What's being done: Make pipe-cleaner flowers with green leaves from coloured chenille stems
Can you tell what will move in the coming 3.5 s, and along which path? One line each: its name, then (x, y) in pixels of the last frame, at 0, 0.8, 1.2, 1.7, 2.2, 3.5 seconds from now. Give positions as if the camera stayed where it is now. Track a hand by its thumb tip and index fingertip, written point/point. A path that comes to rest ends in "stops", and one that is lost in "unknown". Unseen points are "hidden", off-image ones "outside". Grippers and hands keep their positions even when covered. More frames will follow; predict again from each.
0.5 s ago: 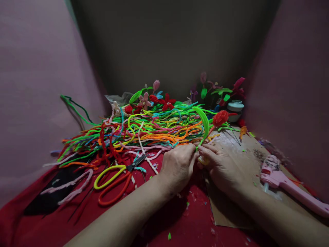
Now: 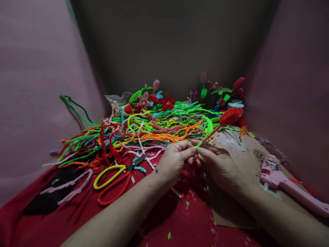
left hand: (201, 148)/(196, 155) (195, 153)/(199, 158) (199, 149)/(198, 154) (201, 151)/(201, 157) (201, 151)/(202, 161) (199, 150)/(197, 156)
right hand: (197, 150)/(189, 140) (197, 149)/(193, 144) (199, 149)/(192, 143) (199, 148)/(195, 146) (199, 147)/(192, 148) unknown

